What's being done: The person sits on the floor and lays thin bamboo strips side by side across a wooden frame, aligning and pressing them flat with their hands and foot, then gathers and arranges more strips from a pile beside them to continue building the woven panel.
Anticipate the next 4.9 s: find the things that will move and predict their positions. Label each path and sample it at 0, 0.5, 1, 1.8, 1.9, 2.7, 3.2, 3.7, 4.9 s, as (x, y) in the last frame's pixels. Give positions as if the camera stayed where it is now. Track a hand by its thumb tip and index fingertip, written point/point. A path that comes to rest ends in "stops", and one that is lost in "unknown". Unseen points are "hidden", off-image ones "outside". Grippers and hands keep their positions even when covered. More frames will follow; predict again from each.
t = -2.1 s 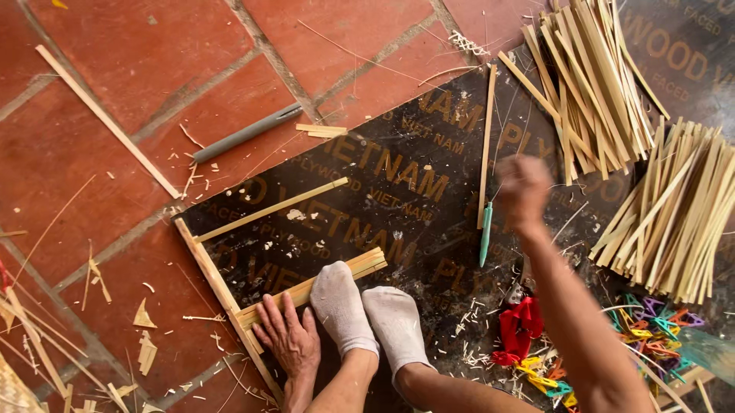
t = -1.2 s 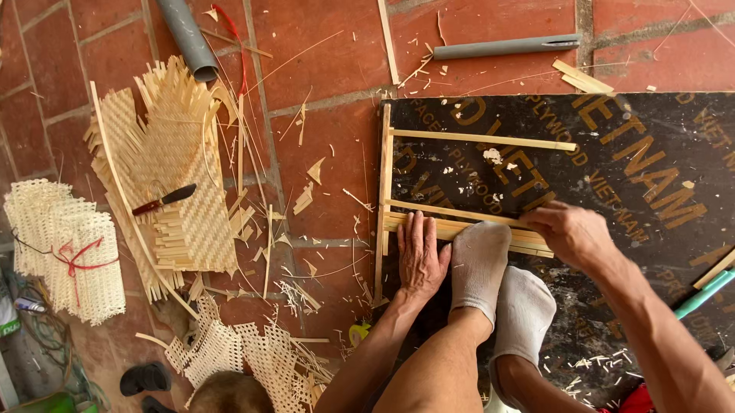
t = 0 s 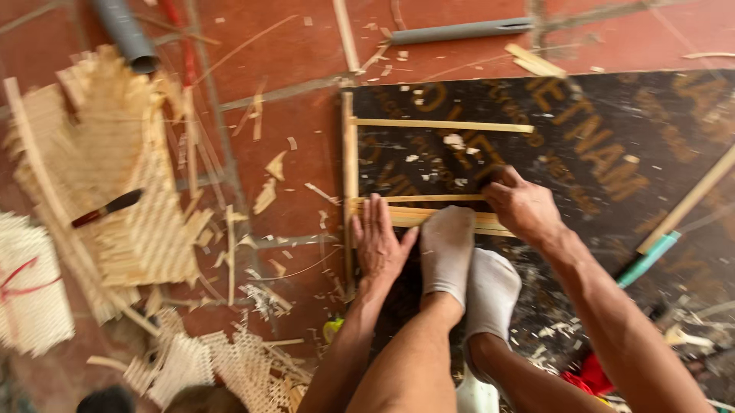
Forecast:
thin bamboo strip: hidden hidden hidden (469, 192) (442, 191) (426, 200) (420, 215) hidden hidden
left hand: (416, 228)/(380, 198) (414, 235)/(381, 207) (409, 242)/(383, 213) (415, 224)/(392, 199) (416, 221)/(390, 196) (412, 230)/(390, 197) (408, 241)/(386, 209) (409, 241)/(384, 209) (423, 209)/(392, 185)
right hand: (492, 199)/(488, 194) (496, 220)/(497, 217) outside (561, 231)/(551, 220) (526, 208)/(515, 200) (492, 200)/(494, 193) (496, 225)/(497, 222) outside (481, 170)/(473, 166)

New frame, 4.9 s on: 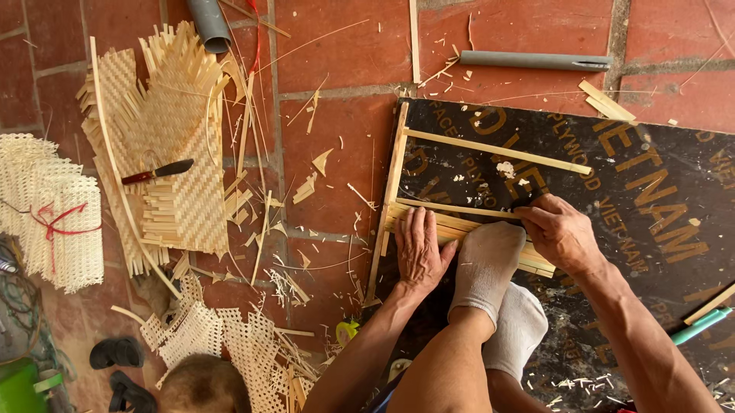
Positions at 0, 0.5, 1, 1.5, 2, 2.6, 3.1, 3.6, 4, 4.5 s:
thin bamboo strip: (464, 210) (466, 209) (471, 217) (468, 234) hidden hidden hidden hidden hidden hidden
thin bamboo strip: hidden hidden hidden outside outside (473, 209) (468, 206) (472, 221) (469, 227) hidden
left hand: (455, 240)/(429, 211) (450, 238)/(429, 208) (450, 241)/(424, 211) (445, 251)/(425, 220) (447, 254)/(425, 221) (450, 236)/(423, 205) (446, 237)/(419, 202) (449, 240)/(428, 207) (447, 243)/(427, 208) (440, 255)/(419, 221)
right hand: (527, 215)/(519, 210) (524, 215)/(516, 209) (546, 225)/(547, 219) (565, 261)/(567, 257) outside (551, 245)/(539, 233) (539, 223)/(521, 212) (548, 239)/(554, 233) (550, 244)/(553, 237) outside

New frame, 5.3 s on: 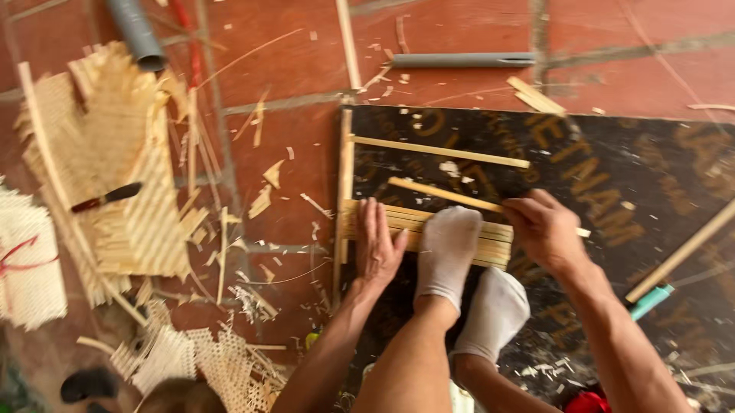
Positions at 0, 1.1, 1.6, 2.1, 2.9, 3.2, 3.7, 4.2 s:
thin bamboo strip: (482, 204) (420, 214) hidden hidden hidden hidden hidden hidden
thin bamboo strip: hidden hidden hidden hidden (415, 197) (421, 210) hidden hidden
left hand: (405, 230)/(378, 204) (400, 234)/(376, 203) (400, 246)/(375, 215) (409, 231)/(383, 205) (404, 229)/(374, 197) (405, 234)/(376, 201) (397, 234)/(379, 213) (405, 230)/(386, 209)
right hand: (514, 214)/(514, 205) (495, 225)/(496, 219) outside unknown

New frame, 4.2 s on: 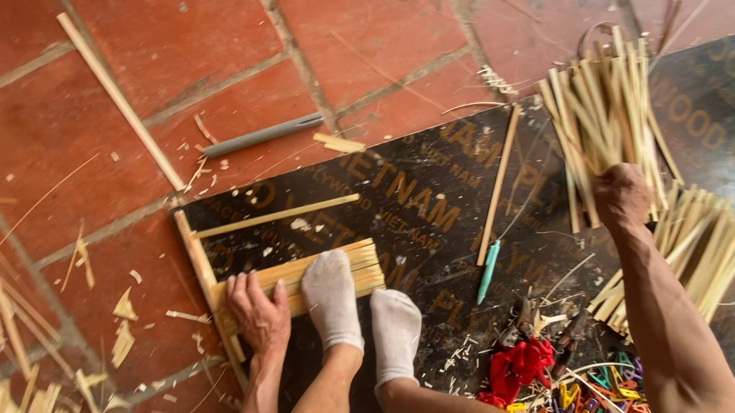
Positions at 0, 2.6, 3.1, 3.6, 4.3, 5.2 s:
thin bamboo strip: hidden hidden (281, 223) (270, 231) (288, 252) hidden
left hand: (281, 280)/(253, 270) (297, 276)/(255, 261) (288, 264)/(242, 251) (287, 266)/(235, 250) (290, 282)/(242, 265) (288, 264)/(252, 250)
right hand: (599, 174)/(602, 179) (600, 189)/(600, 190) (338, 213)/(327, 210) (315, 212)/(309, 210) (361, 233)/(358, 230) unknown

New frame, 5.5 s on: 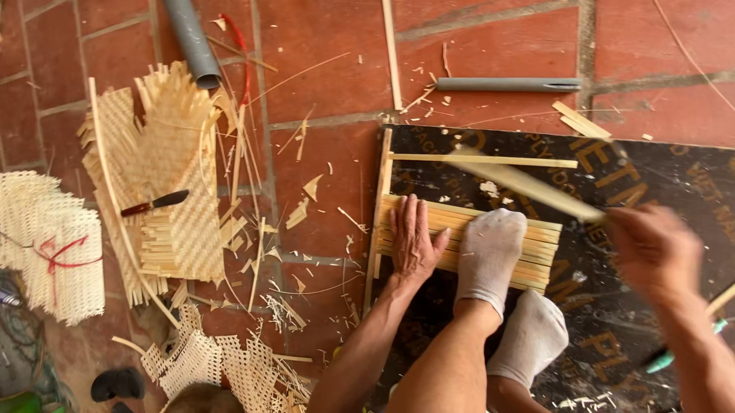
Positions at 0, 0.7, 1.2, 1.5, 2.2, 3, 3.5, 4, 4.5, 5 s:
thin bamboo strip: (528, 187) (465, 206) (466, 218) (462, 221) hidden hidden hidden hidden hidden hidden
thin bamboo strip: hidden hidden hidden hidden outside (459, 187) (466, 206) stops
left hand: (448, 229)/(421, 200) (445, 232)/(416, 199) (445, 248)/(416, 210) (442, 249)/(414, 212) (449, 242)/(423, 209) (447, 226)/(421, 195) (450, 231)/(423, 196) (444, 240)/(422, 205) (449, 236)/(429, 204) (450, 231)/(426, 202)
right hand: (616, 229)/(611, 219) (533, 207)/(535, 202) (547, 240)/(553, 234) (547, 247)/(555, 245) outside (524, 188)/(523, 184) (548, 213)/(550, 208) (682, 261)/(686, 252) (582, 251)/(575, 227) (563, 246)/(550, 222)

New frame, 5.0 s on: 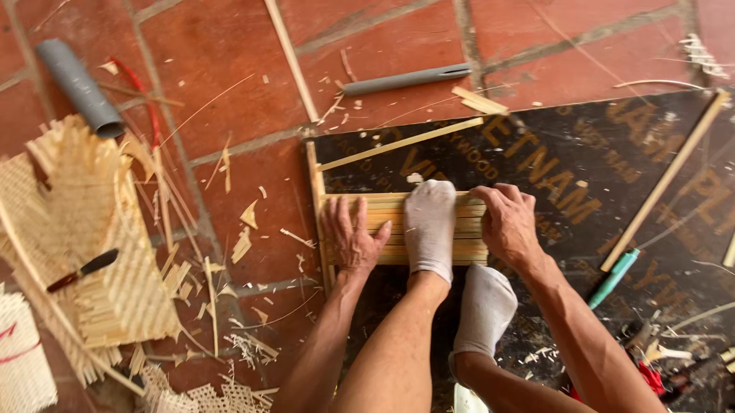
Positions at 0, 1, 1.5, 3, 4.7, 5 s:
right hand: (489, 210)/(473, 191) (473, 175)/(471, 174) (479, 176)/(468, 178) (467, 171)/(453, 162) (713, 193)/(716, 189) (727, 195)/(731, 190)

